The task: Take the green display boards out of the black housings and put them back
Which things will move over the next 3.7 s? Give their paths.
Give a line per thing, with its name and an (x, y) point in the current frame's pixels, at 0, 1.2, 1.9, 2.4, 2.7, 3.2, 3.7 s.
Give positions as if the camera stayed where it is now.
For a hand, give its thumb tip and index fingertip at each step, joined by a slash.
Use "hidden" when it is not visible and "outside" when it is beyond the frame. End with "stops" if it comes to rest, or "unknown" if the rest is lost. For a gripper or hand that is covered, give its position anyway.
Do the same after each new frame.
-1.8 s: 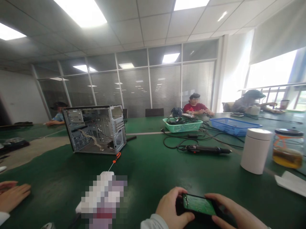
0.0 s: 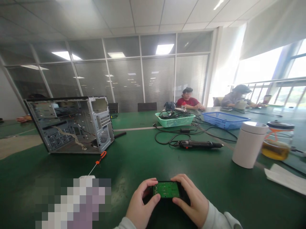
black plastic housing: (167, 191) (174, 202) (176, 198) (175, 211) (177, 217) (181, 207) (183, 189)
green display board: (166, 190) hidden (174, 195) (170, 196) (165, 203) (148, 182) (146, 181)
left hand: (157, 194)/(158, 185) (154, 182)/(161, 196) (165, 199)/(164, 193) (161, 188)/(161, 195) (160, 191)/(165, 196) (145, 178)/(157, 183) (143, 179)/(156, 180)

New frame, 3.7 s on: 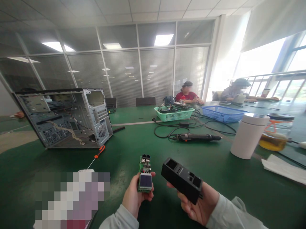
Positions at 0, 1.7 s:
right hand: (179, 174)/(169, 185) (218, 184)/(213, 168)

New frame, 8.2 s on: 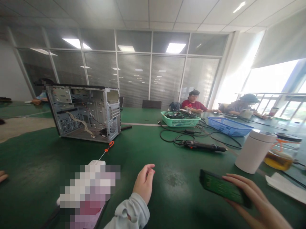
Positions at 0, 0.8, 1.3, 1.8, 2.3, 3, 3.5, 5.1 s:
black plastic housing: (225, 189) (172, 180) (173, 185) (170, 181) (174, 180) (174, 189) (176, 203) hidden
green display board: (224, 189) hidden hidden (170, 177) (173, 178) (173, 178) (170, 185) (152, 168)
left hand: (151, 169)/(154, 167) (168, 186)/(164, 167) (157, 171)/(158, 194) (164, 184)/(164, 172) (168, 182)/(165, 175) (166, 174)/(164, 175) (168, 179)/(168, 191) (146, 165)/(159, 168)
right hand: (229, 197)/(224, 180) (176, 175)/(180, 176) (179, 175)/(186, 195) (175, 183)/(175, 171) (176, 181)/(177, 173) (176, 176)/(177, 181) (175, 184)/(171, 186) unknown

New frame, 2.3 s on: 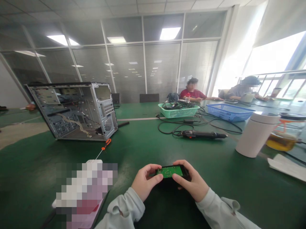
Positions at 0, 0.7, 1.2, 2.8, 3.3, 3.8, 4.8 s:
black plastic housing: (171, 174) (171, 182) (173, 196) hidden hidden hidden hidden
green display board: (170, 171) (170, 171) (167, 179) (149, 163) (149, 163) (150, 161) (167, 171)
left hand: (164, 176)/(162, 169) (161, 168)/(160, 169) (164, 174)/(165, 185) (143, 161)/(156, 162) (143, 160)/(157, 162) (147, 161)/(153, 161) (165, 181)/(160, 161)
right hand: (172, 174)/(174, 166) (172, 170)/(174, 173) (171, 178)/(169, 179) unknown

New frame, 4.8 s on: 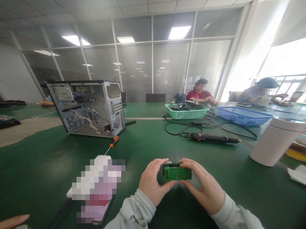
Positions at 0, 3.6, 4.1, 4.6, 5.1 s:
left hand: (175, 182)/(170, 161) (155, 161)/(163, 166) (156, 161)/(163, 167) (156, 161)/(163, 167) (158, 163)/(165, 165)

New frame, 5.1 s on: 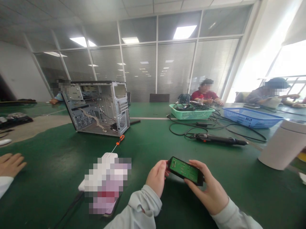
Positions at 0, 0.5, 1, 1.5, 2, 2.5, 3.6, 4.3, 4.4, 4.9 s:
black plastic housing: (185, 172) (189, 176) (191, 173) (186, 178) (188, 175) (189, 177) (192, 185) stops
green display board: (185, 169) hidden hidden hidden (188, 168) (188, 174) (193, 182) stops
left hand: (165, 161)/(171, 164) (169, 164)/(175, 165) (167, 162)/(174, 164) (168, 163)/(174, 161) (175, 169)/(175, 162) (178, 178)/(177, 168) (182, 182)/(181, 176) (184, 180)/(181, 175) (183, 178)/(180, 173) (183, 182)/(183, 171)
right hand: (189, 178)/(189, 163) (191, 169)/(192, 175) (194, 170)/(187, 181) (188, 173)/(182, 181) (193, 174)/(192, 167) (193, 182)/(190, 169) (188, 186)/(188, 174) (187, 187)/(187, 177) (187, 187)/(186, 175) (188, 186)/(189, 178)

